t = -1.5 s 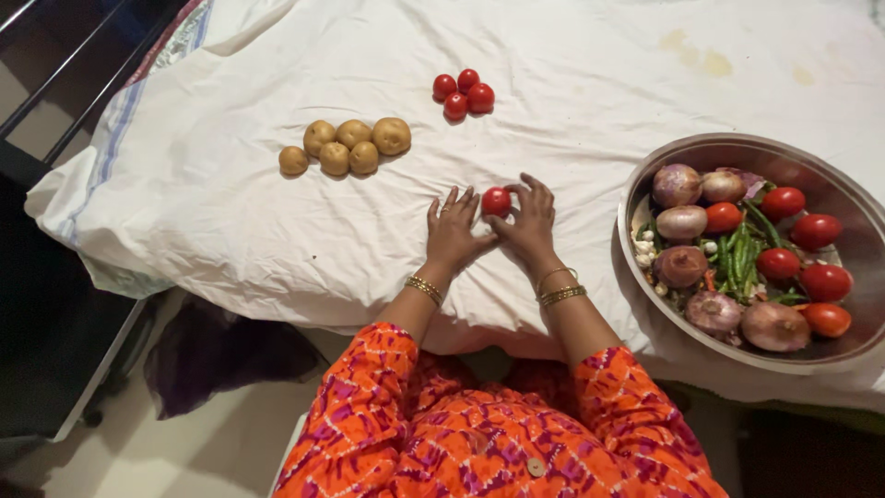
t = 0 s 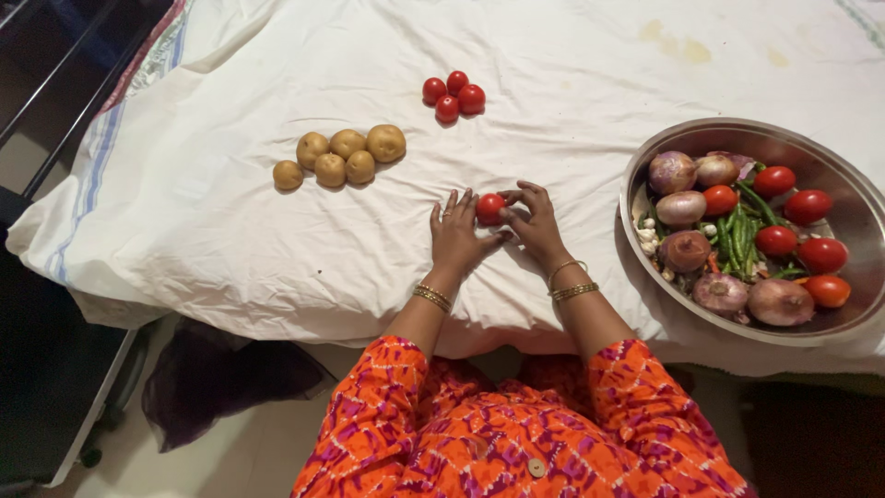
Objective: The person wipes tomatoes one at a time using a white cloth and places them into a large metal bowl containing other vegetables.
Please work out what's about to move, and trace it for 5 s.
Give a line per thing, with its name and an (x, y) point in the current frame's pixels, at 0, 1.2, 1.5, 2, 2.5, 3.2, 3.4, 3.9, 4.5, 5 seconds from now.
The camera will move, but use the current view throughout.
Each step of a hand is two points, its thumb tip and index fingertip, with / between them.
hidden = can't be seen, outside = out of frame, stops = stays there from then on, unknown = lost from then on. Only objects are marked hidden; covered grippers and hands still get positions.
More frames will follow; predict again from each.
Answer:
red tomato: (489, 209) (490, 206) (530, 190) (564, 212) (579, 214) (534, 280) (530, 268) (535, 256) hidden hidden
small folded white cloth: (484, 228) (479, 229) (480, 216) (485, 201) (525, 258) (523, 247) (520, 245) (517, 254) (519, 276) (523, 245)
left hand: (511, 237)/(475, 196) (502, 243)/(472, 203) (497, 229)/(468, 201) (467, 188)/(460, 186) (514, 292)/(500, 287) (529, 292)/(501, 230) (533, 298)/(502, 234) (539, 300)/(502, 233) (546, 301)/(507, 237) (530, 291)/(507, 239)
right hand: (503, 213)/(505, 200) (481, 226)/(498, 197) (515, 201)/(541, 189) (580, 194)/(569, 194) (602, 191)/(586, 187) (523, 293)/(532, 263) (519, 281)/(528, 247) (519, 269)/(529, 239) (510, 233)/(515, 214) (517, 280)/(520, 265)

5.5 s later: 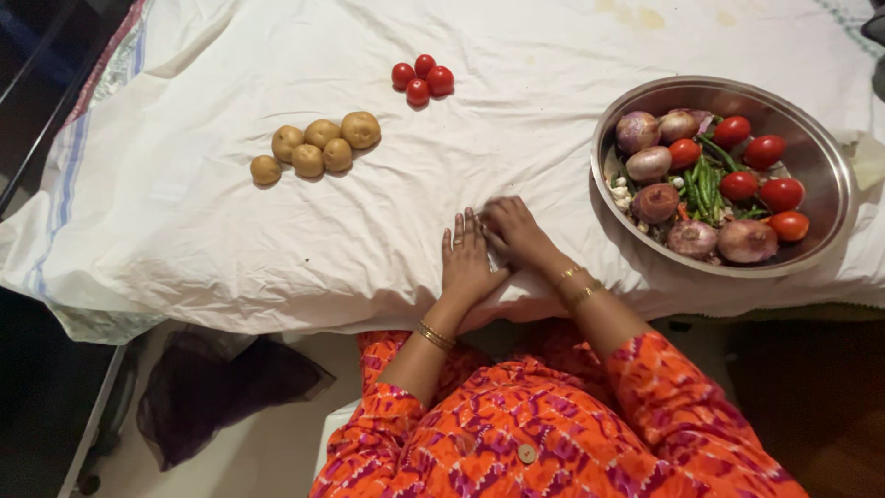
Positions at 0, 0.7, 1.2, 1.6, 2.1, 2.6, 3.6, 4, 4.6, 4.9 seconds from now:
red tomato: hidden hidden (541, 222) (502, 237) (499, 210) (510, 251) (521, 236) (558, 230) (545, 205) (497, 186)
small folded white cloth: (492, 249) (499, 231) (506, 242) (490, 228) (496, 250) (495, 228) (493, 226) (499, 231) (471, 196) (458, 204)
left hand: (509, 269)/(475, 217) (512, 274)/(474, 213) (520, 291)/(491, 223) (517, 282)/(477, 218) (523, 282)/(473, 217) (519, 283)/(475, 216) (518, 276)/(485, 222) (517, 279)/(486, 227) (462, 190)/(468, 187) (428, 197)/(448, 190)
right hand: (485, 230)/(484, 210) (502, 259)/(513, 260) (544, 218)/(541, 200) (494, 254)/(503, 214) (487, 222)/(506, 193) (505, 274)/(505, 235) (511, 249)/(523, 222) (552, 234)/(554, 217) (547, 212)/(549, 188) (480, 202)/(502, 170)

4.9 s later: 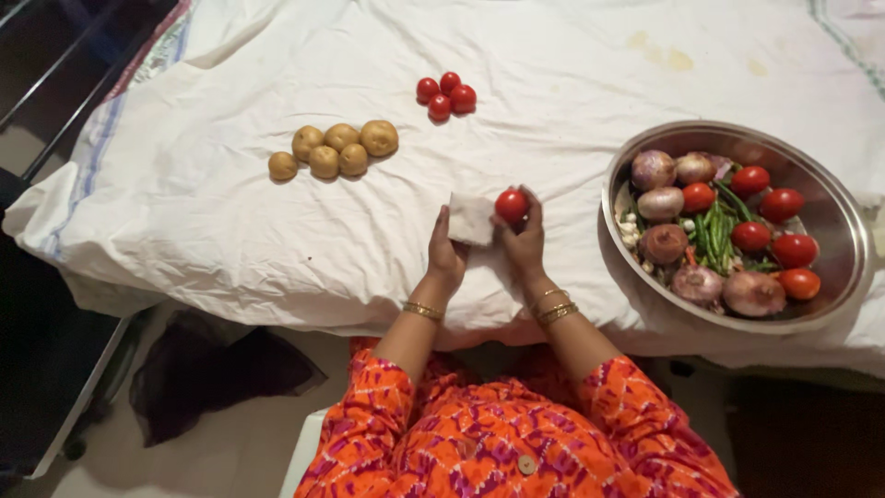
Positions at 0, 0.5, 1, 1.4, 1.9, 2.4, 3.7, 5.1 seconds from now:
red tomato: (512, 205) (484, 222) (488, 216) (495, 218) (478, 214) (473, 213) (488, 224) (487, 215)
small folded white cloth: (472, 219) (464, 221) (459, 217) (473, 221) (456, 214) (455, 211) (461, 219) (462, 216)
left hand: (443, 209)/(462, 203) (472, 227)/(480, 221) (478, 223)/(474, 209) (493, 234)/(486, 207) (463, 216)/(473, 213) (472, 219)/(475, 211) (472, 226)/(471, 213) (472, 219)/(477, 209)
right hand: (493, 218)/(518, 189) (488, 242)/(493, 195) (481, 238)/(496, 194) (492, 239)/(514, 191) (487, 240)/(494, 201) (483, 238)/(483, 214) (482, 242)/(499, 206) (489, 237)/(501, 201)

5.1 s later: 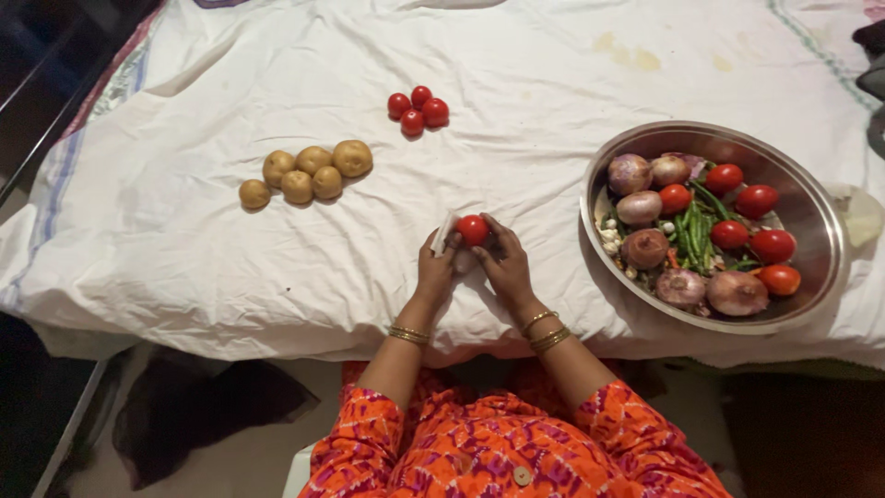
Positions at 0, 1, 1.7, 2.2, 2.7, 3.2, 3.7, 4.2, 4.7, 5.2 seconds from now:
right hand: (475, 252)/(484, 215) (476, 253)/(490, 208) (475, 255)/(479, 214) (475, 254)/(477, 217) (479, 250)/(489, 214) (477, 248)/(483, 221) (475, 255)/(476, 223) (477, 251)/(483, 219) (472, 260)/(468, 227) (476, 249)/(487, 217)

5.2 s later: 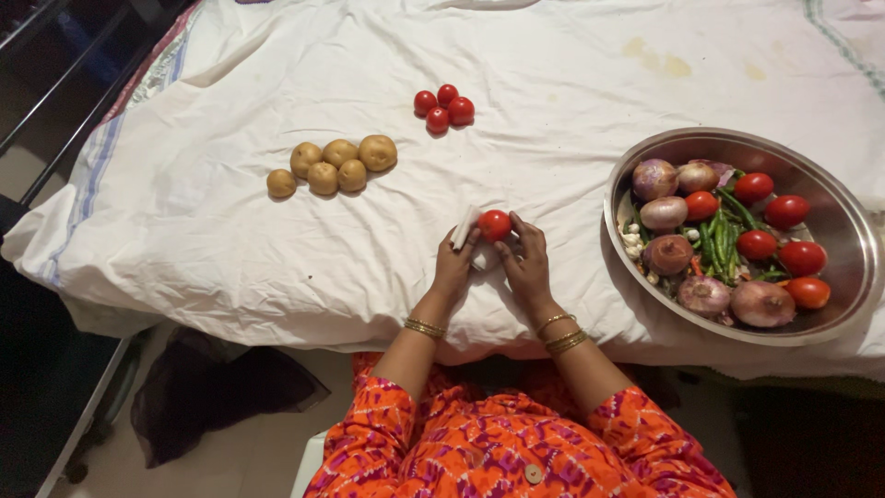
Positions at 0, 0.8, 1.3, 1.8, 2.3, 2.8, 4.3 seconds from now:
red tomato: (494, 225) (493, 229) (487, 235) (498, 231) (496, 228) (475, 228) (490, 232)
left hand: (478, 229)/(483, 221) (486, 239)/(484, 225) (498, 246)/(487, 221) (487, 237)/(488, 222) (483, 235)/(483, 221) stops
right hand: (498, 246)/(510, 215) (500, 252)/(510, 217) (495, 255)/(498, 221) (503, 256)/(512, 210) (499, 246)/(510, 214) (482, 265)/(489, 221) (487, 251)/(500, 212)

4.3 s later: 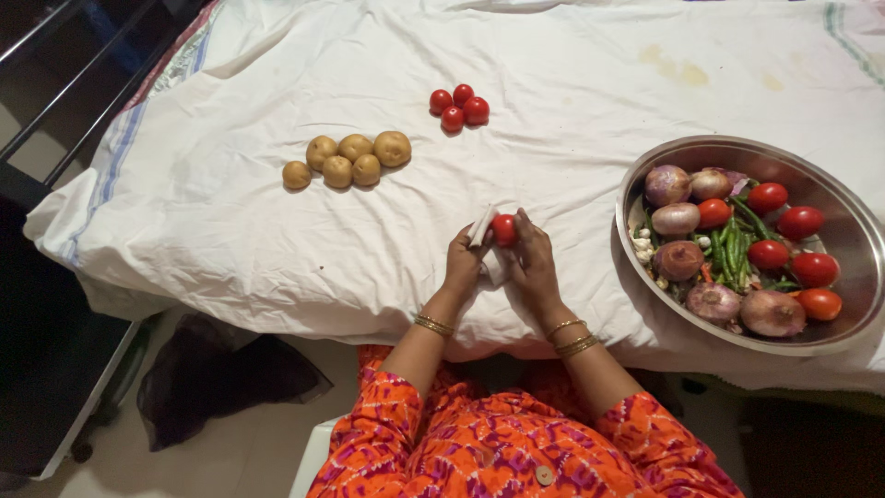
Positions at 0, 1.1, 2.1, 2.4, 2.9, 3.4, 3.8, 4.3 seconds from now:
left hand: (491, 232)/(494, 221) (501, 244)/(497, 223) stops
right hand: (500, 249)/(515, 210) (506, 252)/(516, 211) (504, 254)/(520, 214) (503, 267)/(511, 216) (501, 259)/(513, 217) (503, 254)/(517, 208) (503, 254)/(516, 213) (510, 251)/(517, 217)

